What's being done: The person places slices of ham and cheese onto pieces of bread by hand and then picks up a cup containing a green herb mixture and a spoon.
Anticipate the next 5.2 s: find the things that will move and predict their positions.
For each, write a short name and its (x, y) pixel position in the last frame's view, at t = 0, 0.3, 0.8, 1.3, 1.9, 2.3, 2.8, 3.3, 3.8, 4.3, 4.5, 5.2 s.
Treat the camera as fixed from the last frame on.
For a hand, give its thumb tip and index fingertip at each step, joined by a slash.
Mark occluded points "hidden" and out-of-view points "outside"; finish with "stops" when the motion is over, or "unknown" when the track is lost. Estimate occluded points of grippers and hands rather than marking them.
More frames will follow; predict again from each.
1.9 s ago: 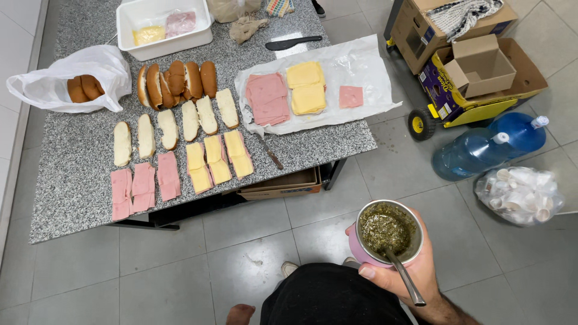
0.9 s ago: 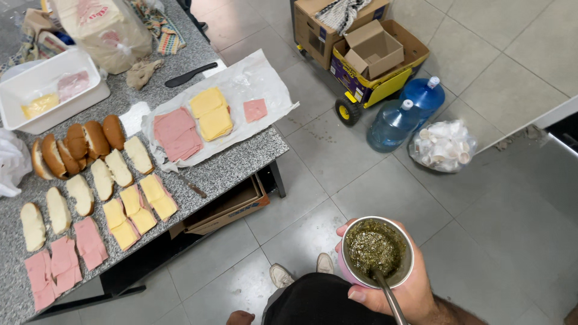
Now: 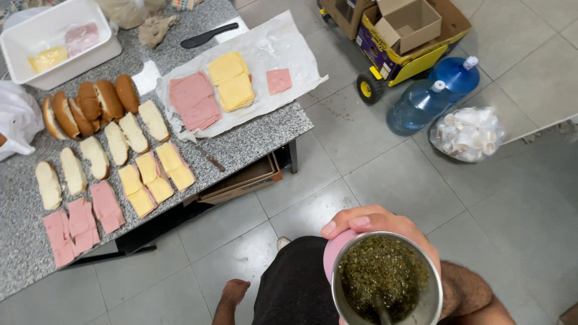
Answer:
pink mate cup with green herbs and metal straw: (383, 278) (317, 273) (233, 240) (298, 195) (389, 209) (437, 212) (413, 190) (317, 181) (269, 159) (236, 149) (218, 150) (221, 123)
left hand: (252, 284)/(248, 287) (243, 293)/(240, 296) (226, 303)/(226, 307) (234, 278)/(232, 283) (263, 272)/(260, 277) (273, 282)/(272, 281) (273, 272)/(274, 274) (258, 290)/(261, 292) (240, 272)/(244, 273) (223, 271)/(227, 271) (223, 274)/(225, 276) (241, 268)/(244, 269)
right hand: (357, 319)/(360, 230) (312, 261)/(293, 231) (236, 243)/(220, 208) (274, 234)/(287, 174) (363, 246)/(374, 191) (411, 252)/(415, 200) (392, 232)/(389, 177) (308, 225)/(297, 165) (260, 200)/(253, 155) (225, 189)/(219, 143) (207, 188)/(203, 141) (221, 163)/(203, 120)

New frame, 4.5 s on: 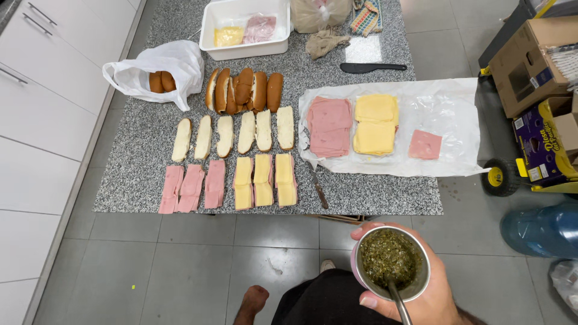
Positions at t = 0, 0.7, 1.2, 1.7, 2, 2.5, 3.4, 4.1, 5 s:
pink mate cup with green herbs and metal straw: (390, 264) (417, 245) (478, 314) outside outside outside (486, 248) outside outside
left hand: (269, 297)/(268, 298) (288, 304)/(289, 305) outside outside outside (306, 305)/(303, 306) (274, 301)/(276, 306) (301, 289)/(304, 293) (322, 286)/(328, 288)
right hand: (363, 305)/(372, 237) (400, 297)/(390, 223) outside/(430, 270) outside outside outside/(561, 269) (450, 283)/(461, 233) outside (577, 269)/outside

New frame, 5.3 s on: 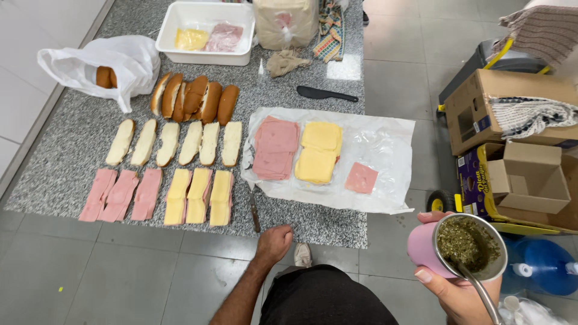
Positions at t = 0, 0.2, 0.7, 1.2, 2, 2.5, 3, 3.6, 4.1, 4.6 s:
pink mate cup with green herbs and metal straw: (461, 247) (451, 223) (426, 177) (391, 147) (360, 114) (360, 111) (368, 114) (370, 125) (366, 134) (381, 119)
left hand: (288, 241)/(287, 245) (306, 225)/(302, 229) (302, 225)/(295, 223) (299, 232)/(294, 229) (298, 224)/(291, 223) (302, 219)/(294, 221) stops
right hand: (420, 275)/(438, 230) (413, 249)/(441, 197) (389, 203)/(412, 159) (357, 172)/(371, 135) (331, 143)/(347, 99) (352, 129)/(351, 94) (378, 117)/(357, 106) (362, 142)/(365, 103) (335, 162)/(362, 102) (376, 138)/(373, 99)

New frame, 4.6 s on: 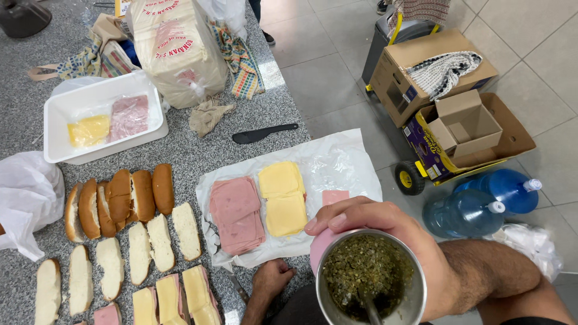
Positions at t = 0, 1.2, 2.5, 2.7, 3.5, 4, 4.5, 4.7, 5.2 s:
pink mate cup with green herbs and metal straw: (368, 278) (376, 291) (349, 241) (352, 239) (402, 271) (402, 282) (394, 276) (384, 265) (403, 282)
right hand: outside/(341, 234) (393, 324)/(348, 248) (332, 289)/(323, 228) (333, 286)/(327, 226) outside/(357, 235) (425, 318)/(360, 244) outside/(356, 235) (355, 315)/(353, 222) outside/(375, 244)

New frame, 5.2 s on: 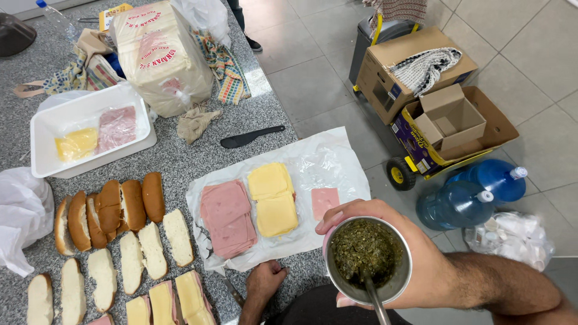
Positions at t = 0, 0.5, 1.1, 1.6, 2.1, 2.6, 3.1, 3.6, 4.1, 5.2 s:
pink mate cup with green herbs and metal straw: (367, 260) (401, 297) (403, 288) (343, 306) (306, 278) (302, 257) (320, 269) (325, 272) (323, 272) (340, 290)
right hand: (342, 309)/(340, 226) outside/(359, 263) outside/(360, 258) outside/(299, 266) (306, 301)/(272, 249) (297, 290)/(268, 225) (315, 292)/(284, 237) (326, 293)/(288, 239) (322, 294)/(287, 242) outside/(307, 254)

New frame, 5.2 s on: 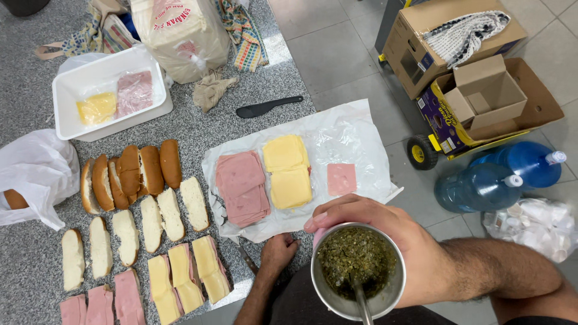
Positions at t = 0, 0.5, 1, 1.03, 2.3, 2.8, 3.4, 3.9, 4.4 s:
pink mate cup with green herbs and metal straw: (359, 271) outside outside outside (374, 250) (352, 235) (352, 225) (353, 219) (333, 218)
right hand: (352, 316)/(325, 231) outside/(364, 288) outside outside (346, 298)/(336, 215) (327, 281)/(314, 202) (326, 274)/(313, 191) (327, 267)/(317, 191) (315, 272)/(297, 199)

